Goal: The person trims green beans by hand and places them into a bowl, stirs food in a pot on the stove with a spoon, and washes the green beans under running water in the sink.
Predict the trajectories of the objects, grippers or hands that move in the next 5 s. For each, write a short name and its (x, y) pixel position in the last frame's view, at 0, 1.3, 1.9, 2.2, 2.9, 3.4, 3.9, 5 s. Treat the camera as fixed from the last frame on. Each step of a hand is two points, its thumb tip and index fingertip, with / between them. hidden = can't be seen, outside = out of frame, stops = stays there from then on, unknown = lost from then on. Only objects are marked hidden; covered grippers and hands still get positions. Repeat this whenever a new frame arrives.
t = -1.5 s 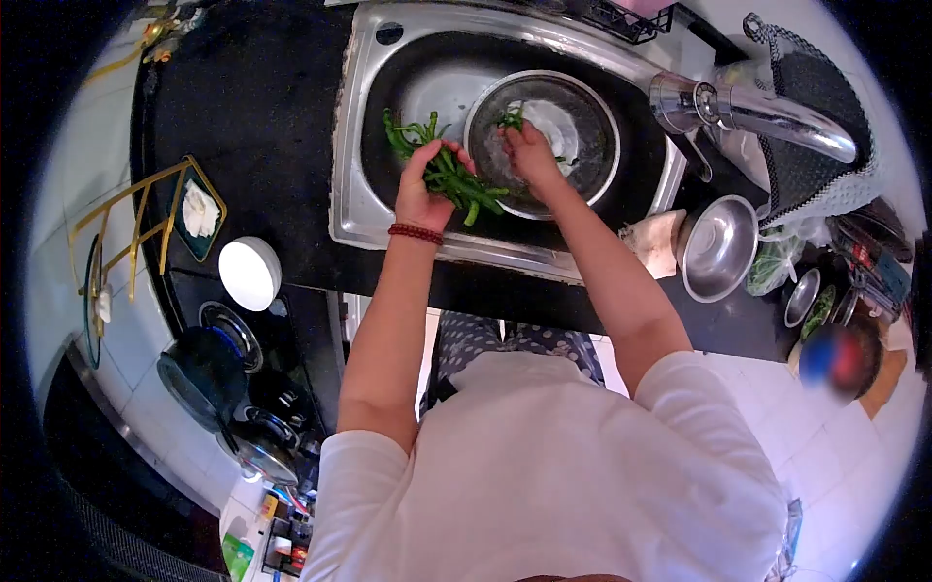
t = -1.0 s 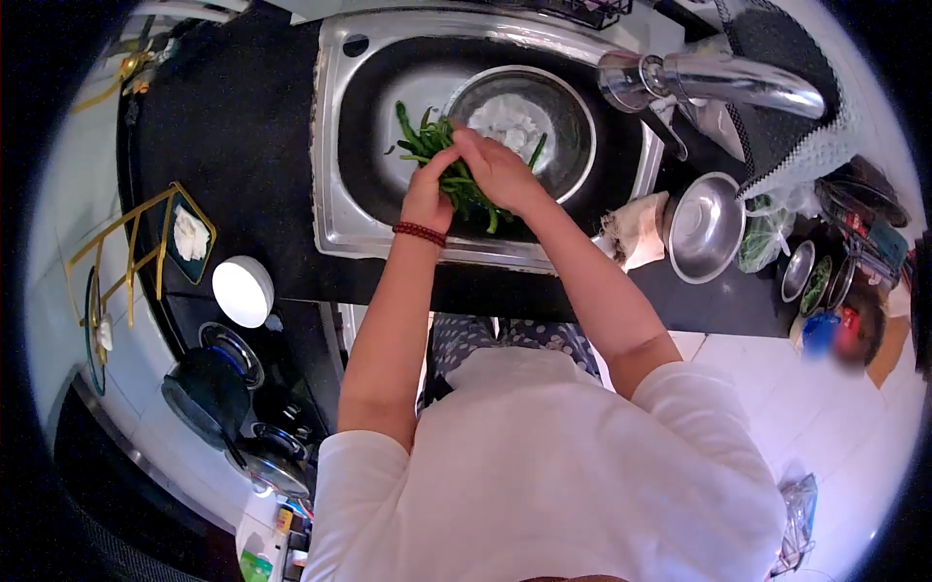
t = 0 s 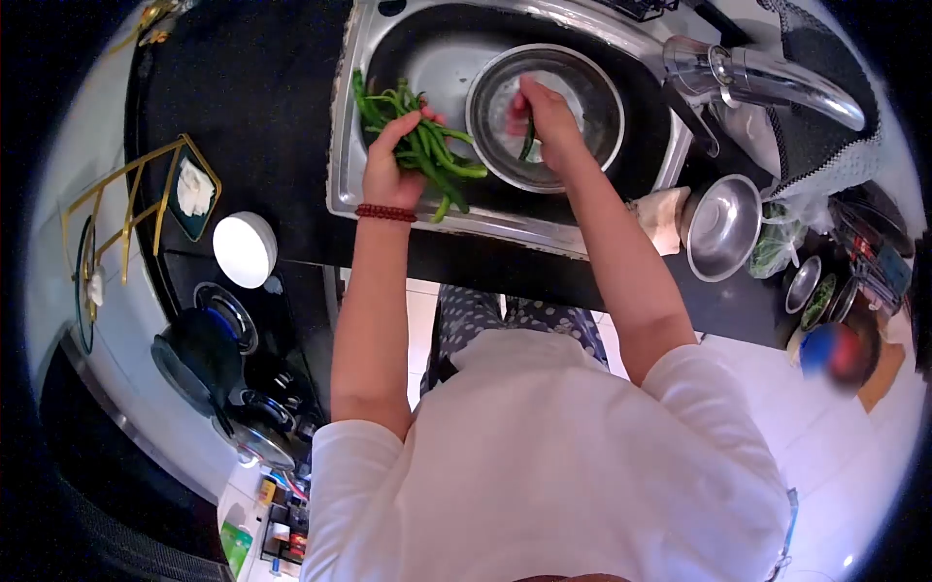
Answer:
bunch of green beans: (418, 145) (375, 177) (400, 175) (401, 179) (496, 164) (466, 152) (379, 195) (389, 220)
short green bean piece: hidden (531, 102) (535, 106) (521, 123) hidden hidden hidden hidden
left hand: (412, 114)/(423, 105) (359, 153)/(378, 137) (385, 147)/(405, 133) (390, 157)/(412, 143) (505, 159)/(502, 134) (480, 165)/(478, 135) (377, 186)/(386, 165) (384, 208)/(395, 191)
right hand: (523, 79)/(510, 99) (528, 107)/(510, 104) (542, 115)/(520, 99) (528, 131)/(506, 121) (566, 154)/(561, 142) (529, 157)/(527, 155) (459, 155)/(453, 146) (506, 95)/(507, 91)

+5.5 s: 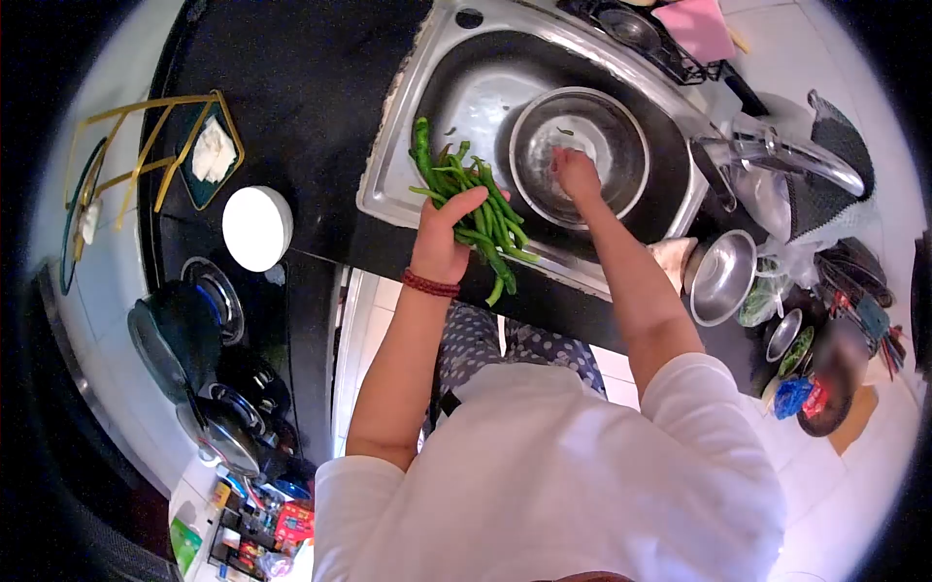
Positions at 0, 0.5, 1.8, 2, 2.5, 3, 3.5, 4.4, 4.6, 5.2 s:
bunch of green beans: (469, 207) (492, 201) (520, 203) (522, 207) (511, 218) (509, 236) (517, 220) (624, 192) stops
large steel bowl: (580, 157) (580, 157) (580, 157) (576, 156) (574, 154) (632, 181) (612, 165) (620, 187) (629, 204) (637, 215)
short green bean piece: hidden (587, 161) (642, 174) (638, 172) (626, 146) (640, 173) (658, 158) (693, 221) (706, 245) (714, 265)
left hand: (478, 191)/(483, 178) (484, 181)/(493, 173) (530, 190)/(533, 175) (532, 191)/(532, 179) (523, 194)/(531, 191) (520, 206)/(532, 202) (522, 180)/(537, 180) (550, 117)/(548, 118) (534, 113)/(542, 101) (552, 166)/(549, 161)
right hand: (554, 149)/(557, 162) (580, 162)/(581, 173) (638, 170)/(656, 170) (629, 177)/(644, 178) (625, 157)/(636, 157) (654, 186)/(661, 174) (663, 169)/(675, 168) (674, 225)/(678, 211) (686, 245)/(691, 229) (692, 264)/(701, 245)

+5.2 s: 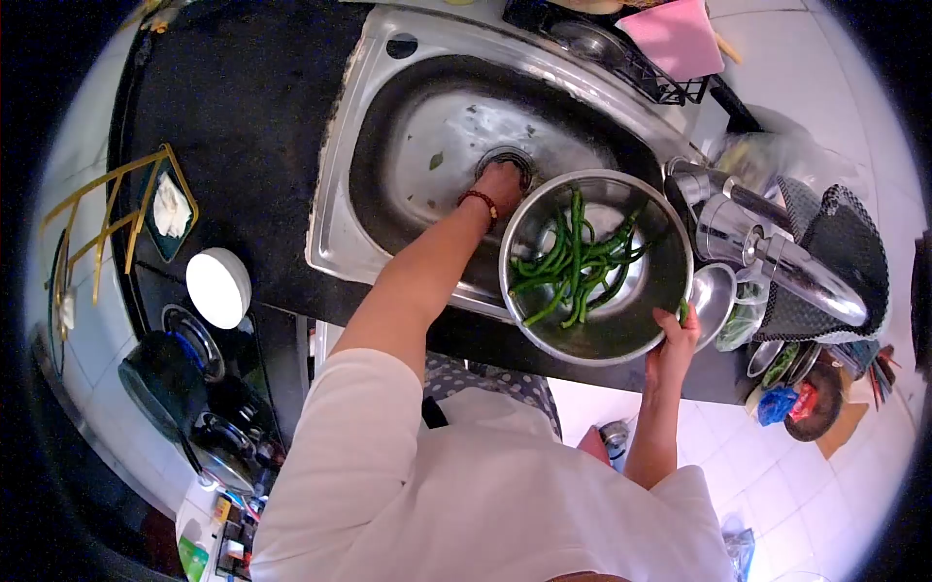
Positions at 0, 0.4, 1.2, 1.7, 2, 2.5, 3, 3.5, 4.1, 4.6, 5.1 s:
large steel bowl: (596, 266) (592, 270) (534, 202) (545, 210) stops
short green bean piece: (683, 313) (684, 312) (622, 235) (657, 261) (657, 255) hidden hidden hidden hidden hidden hidden
long curved green bean: hidden hidden (439, 160) (440, 159) (457, 173) (468, 183) (433, 171) (433, 175) hidden hidden hidden
chrome faucet lever: (681, 210) (681, 210) (681, 210) (693, 226) (695, 229) (677, 221) stops
left hand: (514, 192)/(512, 185) (512, 201)/(512, 193) (427, 193)/(437, 203) (439, 192)/(447, 193) (453, 205)/(459, 203) (467, 220)/(474, 219) (446, 206)/(463, 205) (448, 206)/(468, 206) (487, 228)/(499, 236) (460, 190)/(475, 196) (500, 258)/(501, 257)
right hand: (658, 312)/(670, 290) (657, 313)/(671, 291) (612, 228)/(626, 226) (652, 261)/(681, 243) (636, 256)/(687, 249) (571, 178)/(571, 173) (481, 179)/(462, 188) (479, 178)/(458, 181) (482, 143)/(484, 169) (455, 156)/(429, 165) (591, 136)/(578, 130)

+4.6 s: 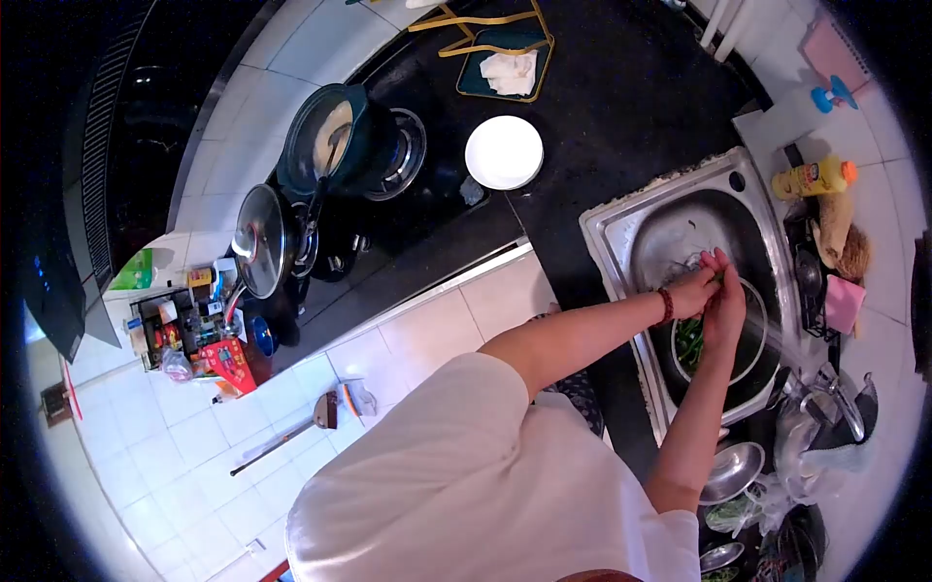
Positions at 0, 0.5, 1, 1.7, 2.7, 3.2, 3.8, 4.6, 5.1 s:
bunch of green beans: (689, 339) (689, 339) (707, 316) (713, 327) (747, 356) (750, 347) (718, 327) (724, 315) (710, 315)
left hand: (718, 282)/(715, 292) (689, 335)/(685, 336) (668, 312)/(661, 320) (692, 327)/(684, 330) (737, 327)/(734, 331) (738, 313)/(733, 314) (690, 296)/(694, 269) (674, 297)/(672, 286) (677, 298)/(674, 285)
right hand: (735, 266)/(714, 255) (776, 316)/(770, 309) (680, 328)/(720, 315) (704, 325)/(703, 339) (718, 363)/(720, 361) (716, 371)/(711, 365) (716, 323)/(737, 336) (701, 331)/(714, 333) (705, 329)/(715, 318)

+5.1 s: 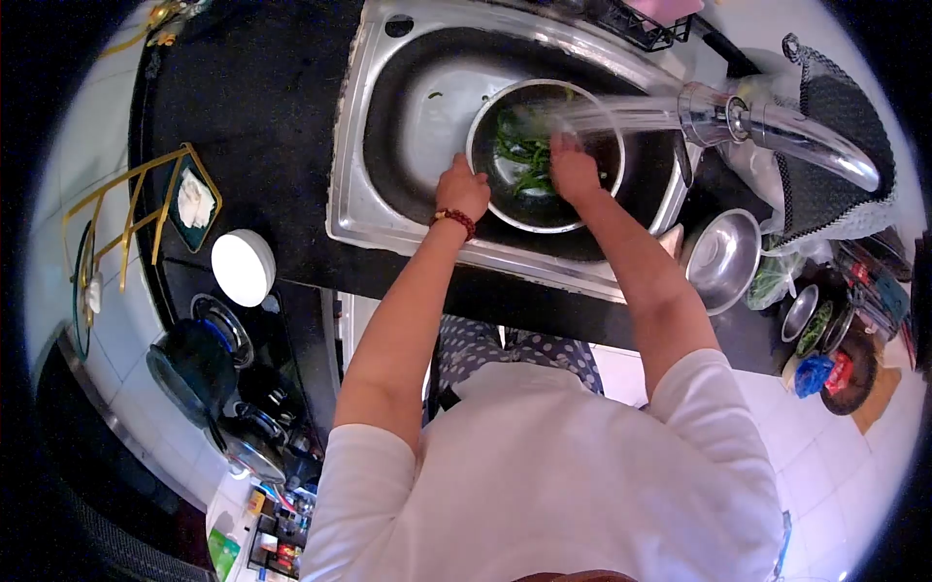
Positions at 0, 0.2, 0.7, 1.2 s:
right hand: (558, 156)/(556, 136) (557, 172)/(568, 139) (553, 156)/(552, 131) (551, 177)/(572, 155)

